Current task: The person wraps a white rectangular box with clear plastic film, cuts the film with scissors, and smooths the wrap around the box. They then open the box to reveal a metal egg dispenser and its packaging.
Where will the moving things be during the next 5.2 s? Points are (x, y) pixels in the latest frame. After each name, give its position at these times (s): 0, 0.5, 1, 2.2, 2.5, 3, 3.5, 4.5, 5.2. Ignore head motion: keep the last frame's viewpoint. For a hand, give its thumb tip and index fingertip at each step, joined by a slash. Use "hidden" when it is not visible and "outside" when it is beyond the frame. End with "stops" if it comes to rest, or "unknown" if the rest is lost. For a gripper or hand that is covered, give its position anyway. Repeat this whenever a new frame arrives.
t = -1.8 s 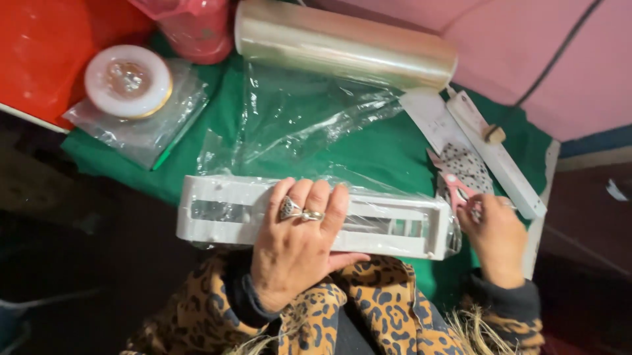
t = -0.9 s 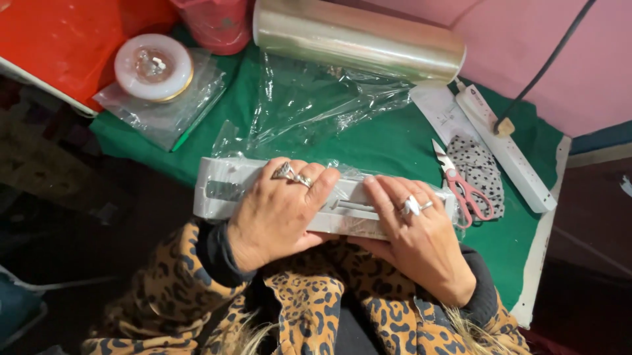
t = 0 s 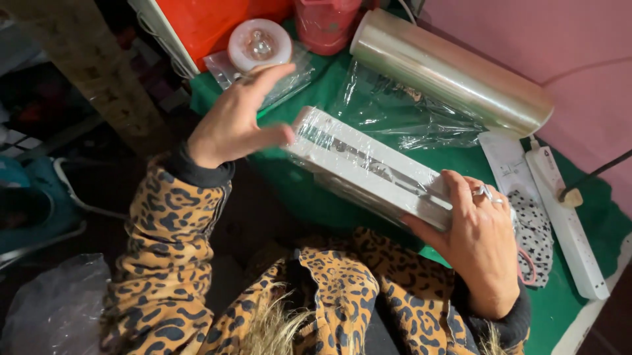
left hand: (297, 156)/(291, 78) (310, 113)/(293, 116) (321, 117)/(299, 113) (313, 103)/(300, 113) (305, 100)/(298, 109) (303, 101)/(295, 107) (284, 128)/(281, 135) (287, 137)/(284, 143) (281, 126)/(282, 137)
right hand: (408, 216)/(448, 174) (406, 216)/(447, 173) (405, 214)/(447, 171) (405, 213)/(445, 169) (405, 214)/(445, 169) (405, 215)/(447, 170) (409, 216)/(448, 173) (406, 216)/(446, 171) (402, 212)/(410, 161)

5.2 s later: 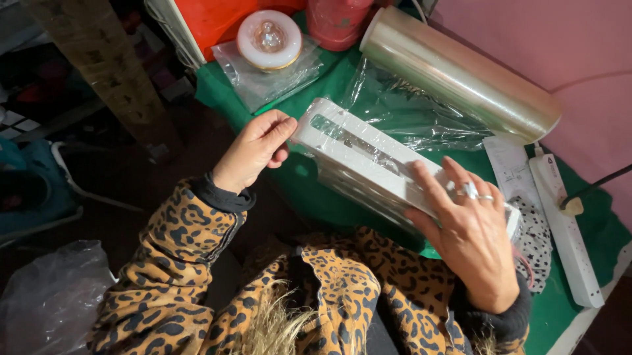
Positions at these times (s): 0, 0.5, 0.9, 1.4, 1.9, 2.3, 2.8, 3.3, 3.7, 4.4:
white egg dispenser wrapped in clear film: (400, 174) (408, 174) (412, 174) stops
left hand: (292, 122)/(293, 132) (298, 120)/(298, 127) (302, 119)/(302, 128) (303, 112)/(302, 123) (323, 105)/(317, 113) (330, 104)/(317, 117) (335, 103)/(321, 116) (330, 101)/(317, 110) (326, 99)/(318, 114) (357, 162)/(345, 73)
right hand: (409, 214)/(421, 163) (380, 186)/(383, 138) (340, 170)/(348, 113) (325, 174)/(332, 115) (322, 175)/(328, 108) (324, 178)/(332, 111) (324, 177)/(333, 109) (322, 179)/(336, 109) (323, 178)/(333, 110) (328, 183)/(339, 108)

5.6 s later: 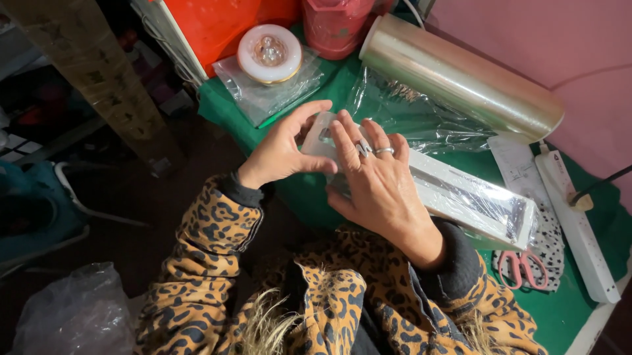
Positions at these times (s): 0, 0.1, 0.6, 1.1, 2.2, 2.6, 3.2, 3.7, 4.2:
white egg dispenser wrapped in clear film: (415, 183) (416, 184) (415, 184) (415, 184) (415, 186) (416, 187) (416, 187) (419, 190) (427, 187)
left hand: (332, 167)/(331, 105) (324, 142)/(328, 108) (332, 128)/(333, 119) (338, 116)/(335, 123) (320, 166)/(326, 158) (319, 170)/(321, 164) (323, 168)/(326, 160) (355, 185)/(343, 109) (392, 206)/(407, 137)
right hand: (335, 193)/(339, 121) (334, 190)/(340, 119) (335, 188)/(340, 120) (336, 185)/(340, 121) (340, 185)/(338, 124) (339, 187)/(339, 125) (340, 186)/(340, 126) (333, 195)/(356, 115) (366, 176)/(427, 112)

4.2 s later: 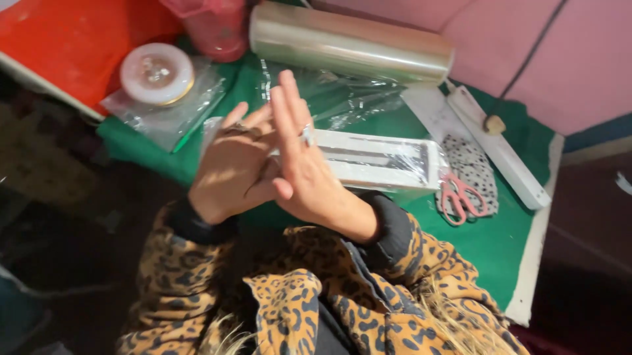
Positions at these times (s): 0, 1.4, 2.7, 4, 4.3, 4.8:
white egg dispenser wrapped in clear film: (324, 160) (283, 149) (289, 136) (290, 150) (289, 150) (296, 147)
left hand: (293, 191)/(290, 117) (236, 180)/(211, 119) (227, 177)/(197, 118) (291, 183)/(238, 109) (267, 179)/(211, 109) (143, 140)/(173, 103)
right hand: (262, 170)/(282, 89) (327, 177)/(373, 93) (407, 139)/(389, 86) (303, 140)/(335, 67) (300, 150)/(321, 86) (300, 149)/(322, 86)

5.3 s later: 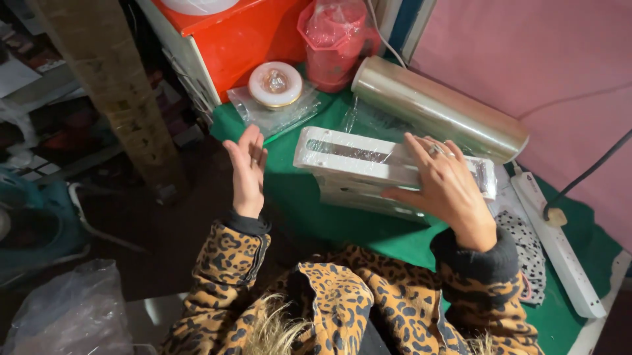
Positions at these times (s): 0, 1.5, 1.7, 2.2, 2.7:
white egg dispenser wrapped in clear film: (390, 173) (318, 156) (324, 158) (328, 167) (322, 166)
left hand: (226, 146)/(252, 127) (329, 175)/(320, 115) (349, 177)/(346, 126) (364, 192)/(366, 146) (358, 190)/(366, 149)
right hand: (386, 195)/(408, 133) (519, 173)/(493, 122) (473, 176)/(445, 126) (437, 165)/(409, 125) (422, 123)/(421, 99)

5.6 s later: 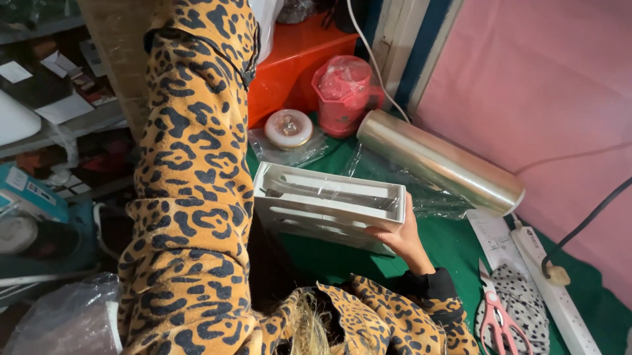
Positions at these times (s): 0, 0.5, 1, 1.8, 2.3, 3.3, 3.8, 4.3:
white egg dispenser wrapped in clear film: (329, 207) (326, 213) (445, 207) (520, 208) (517, 211) (530, 212) (508, 209) (469, 208)
printed cardboard egg dispenser box: hidden hidden (115, 116) (297, 170) (283, 189) (274, 197) (273, 220) (272, 217)
right hand: (366, 231)/(389, 190) (365, 233)/(385, 194) (512, 248)/(511, 235) (585, 292)/outside (579, 284)/(627, 266) (594, 290)/outside (578, 271)/(612, 246) (518, 243)/(546, 210)

